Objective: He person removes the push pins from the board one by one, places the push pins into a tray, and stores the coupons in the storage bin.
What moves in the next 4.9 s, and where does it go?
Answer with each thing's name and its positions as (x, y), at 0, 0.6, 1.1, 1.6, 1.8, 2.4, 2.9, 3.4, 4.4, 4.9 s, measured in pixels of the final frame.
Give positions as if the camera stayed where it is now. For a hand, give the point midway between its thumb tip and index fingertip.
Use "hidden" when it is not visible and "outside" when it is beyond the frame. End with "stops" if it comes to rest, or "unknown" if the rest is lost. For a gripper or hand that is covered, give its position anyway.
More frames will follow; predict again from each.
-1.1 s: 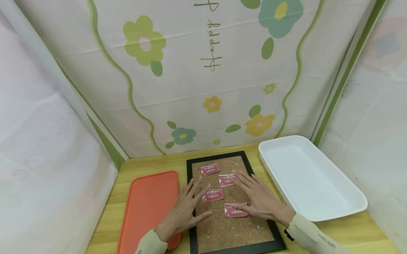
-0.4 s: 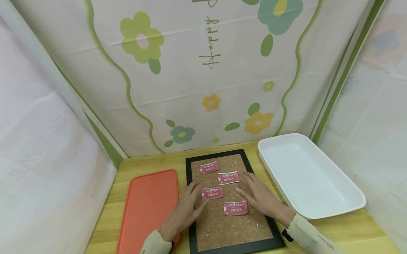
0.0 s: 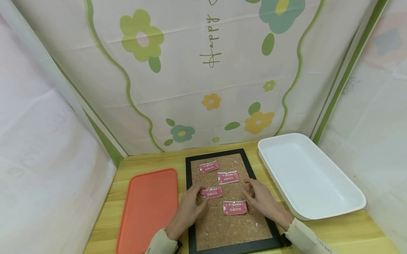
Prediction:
left hand: (209, 196) (221, 204) (230, 209) (237, 207) stops
right hand: (243, 188) (243, 196) (242, 202) (242, 204) stops

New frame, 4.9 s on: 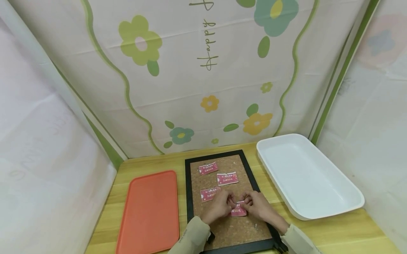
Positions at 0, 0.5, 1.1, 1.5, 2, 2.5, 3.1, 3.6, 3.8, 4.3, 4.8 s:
pink coupon: (238, 210) (237, 209) (236, 207) (235, 207) (239, 198) (248, 187) (257, 176) (265, 170) (268, 168) (276, 161) (280, 160)
small push pin: (233, 205) (232, 204) (229, 203) (227, 203) (216, 196) (192, 192) (176, 194) (171, 195) (171, 195) (167, 198) (166, 200)
left hand: (235, 208) (234, 209) (229, 206) (228, 206) (215, 200) (192, 195) (175, 195) (170, 198) (169, 198) (165, 199) (164, 202)
right hand: (242, 206) (241, 206) (240, 203) (240, 202) (245, 194) (256, 183) (266, 173) (275, 167) (278, 164) (286, 158) (290, 158)

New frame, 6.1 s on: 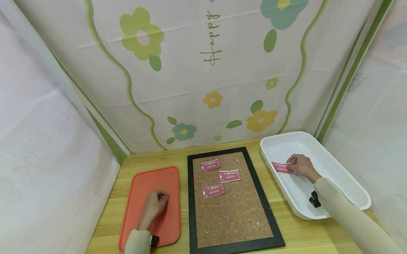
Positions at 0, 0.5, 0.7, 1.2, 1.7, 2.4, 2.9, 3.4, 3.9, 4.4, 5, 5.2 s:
left hand: (167, 199) (167, 199) (168, 199) (169, 198) (171, 192) (183, 188) (189, 189) (197, 189) (205, 190) (210, 190) stops
right hand: (290, 166) (290, 166) (291, 166) (290, 160) (278, 152) (259, 156) (246, 169) (238, 177) (230, 181) (225, 183) (222, 186) (223, 187)

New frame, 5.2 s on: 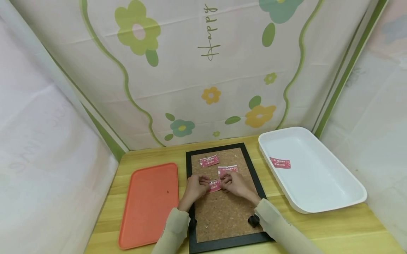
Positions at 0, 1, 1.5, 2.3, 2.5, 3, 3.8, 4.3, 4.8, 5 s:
pink coupon: (214, 186) (214, 186) (214, 187) (215, 187) (215, 187) (214, 188) (216, 188) (219, 185) (232, 173) (238, 169)
right hand: (221, 183) (220, 185) (220, 185) (220, 185) (220, 186) (221, 186) (222, 187) (228, 184) (242, 172) (248, 167)

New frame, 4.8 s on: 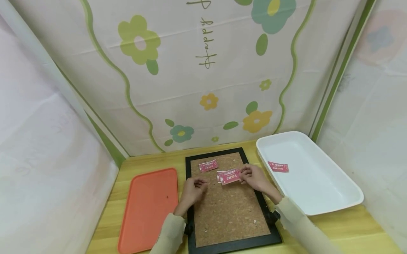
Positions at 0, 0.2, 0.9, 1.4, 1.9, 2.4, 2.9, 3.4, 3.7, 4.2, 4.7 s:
pink coupon: (230, 176) (236, 172) (255, 162) (268, 158) (278, 160) (281, 167) (282, 170) stops
small push pin: (207, 183) (203, 183) (191, 183) (182, 188) (176, 190) (169, 194) (166, 198) (166, 199) (166, 200) (166, 200) hidden
left hand: (207, 185) (202, 184) (190, 184) (181, 190) (174, 192) (168, 196) (165, 200) (164, 200) (164, 201) (164, 200) (165, 195)
right hand: (240, 175) (245, 170) (266, 161) (279, 158) (291, 161) (294, 167) (294, 170) (294, 171) (293, 172) (297, 170) (290, 162)

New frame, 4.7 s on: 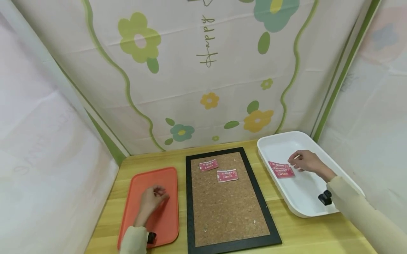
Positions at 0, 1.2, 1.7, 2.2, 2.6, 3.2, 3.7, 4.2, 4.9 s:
left hand: (165, 195) (199, 184) (209, 179) (219, 174) (222, 175) (225, 174) stops
right hand: (291, 162) (246, 165) (241, 171) (237, 174) stops

